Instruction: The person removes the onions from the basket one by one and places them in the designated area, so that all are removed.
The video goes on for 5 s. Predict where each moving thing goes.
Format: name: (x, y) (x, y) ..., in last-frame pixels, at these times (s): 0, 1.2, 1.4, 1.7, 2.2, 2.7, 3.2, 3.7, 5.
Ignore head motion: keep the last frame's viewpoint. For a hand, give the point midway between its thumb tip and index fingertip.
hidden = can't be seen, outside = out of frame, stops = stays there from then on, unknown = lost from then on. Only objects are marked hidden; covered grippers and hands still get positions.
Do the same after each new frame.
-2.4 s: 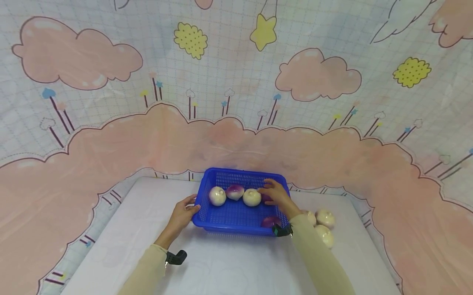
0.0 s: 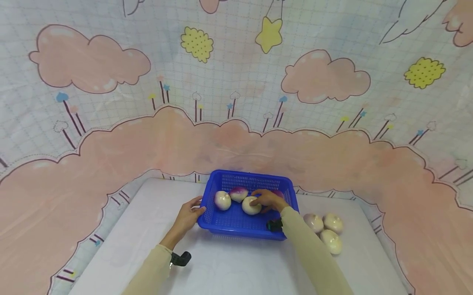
white onion: (251, 206) (247, 204) (249, 204) (253, 202) (264, 200) (276, 207) (292, 217) (308, 233) (313, 254)
right hand: (246, 200) (241, 198) (243, 197) (248, 196) (260, 194) (273, 201) (289, 210) (305, 225) (312, 248)

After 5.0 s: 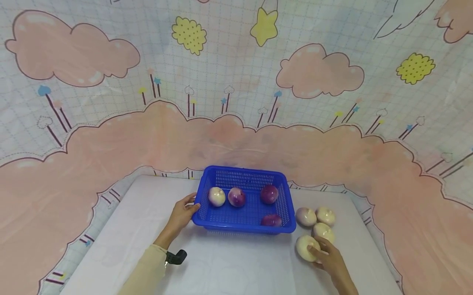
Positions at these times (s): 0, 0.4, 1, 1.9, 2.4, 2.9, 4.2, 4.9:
left hand: (193, 198) (193, 199) (193, 199) (193, 199) (193, 199) (193, 199) (189, 199) (202, 188)
right hand: (306, 242) (305, 243) (307, 240) (305, 226) (296, 212) (290, 202) (286, 205) (286, 205)

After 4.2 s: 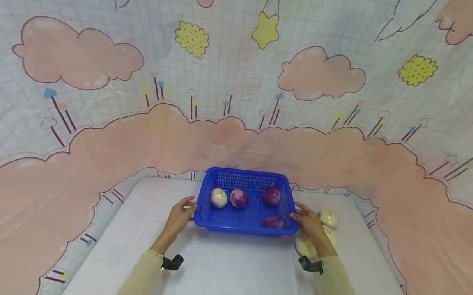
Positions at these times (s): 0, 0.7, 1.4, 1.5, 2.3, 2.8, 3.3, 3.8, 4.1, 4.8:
purple onion with pale top: (273, 222) (273, 222) (273, 222) (273, 222) (273, 222) (273, 222) (275, 221) (272, 219) (270, 216) (261, 211)
left hand: (191, 200) (204, 189) (235, 192) (240, 193) (264, 209) (273, 217) (272, 220) (270, 218) (269, 213) (261, 206)

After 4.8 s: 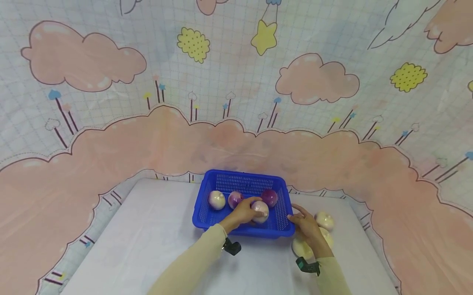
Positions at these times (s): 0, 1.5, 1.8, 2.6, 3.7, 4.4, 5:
purple onion with pale top: (259, 212) (232, 192) (223, 188) (198, 183) (186, 200) stops
left hand: (259, 207) (229, 187) (218, 183) (191, 177) (178, 194) (177, 199) (172, 191)

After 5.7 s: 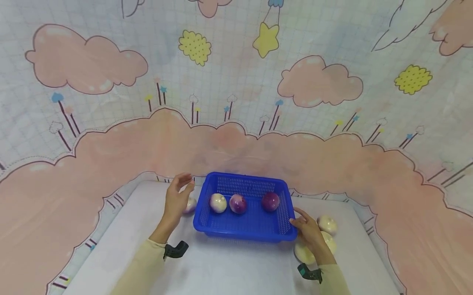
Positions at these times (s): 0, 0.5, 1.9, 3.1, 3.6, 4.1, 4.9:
left hand: (188, 178) (209, 178) (229, 187) (239, 202) (240, 206) (243, 204) (239, 196)

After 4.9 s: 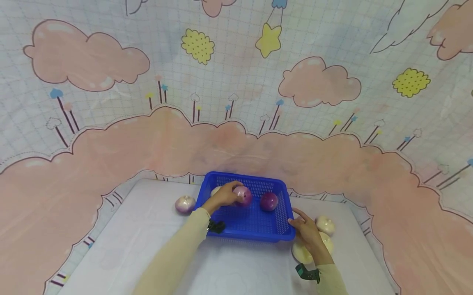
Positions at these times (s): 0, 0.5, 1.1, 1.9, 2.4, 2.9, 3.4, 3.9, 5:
purple onion with pink patch: (242, 197) (235, 186) (223, 184) (199, 187) (182, 194) (174, 205) (171, 213) (175, 218) (174, 227)
left hand: (238, 193) (230, 182) (217, 180) (192, 184) (175, 191) (169, 204) (166, 211) (169, 216) (171, 223)

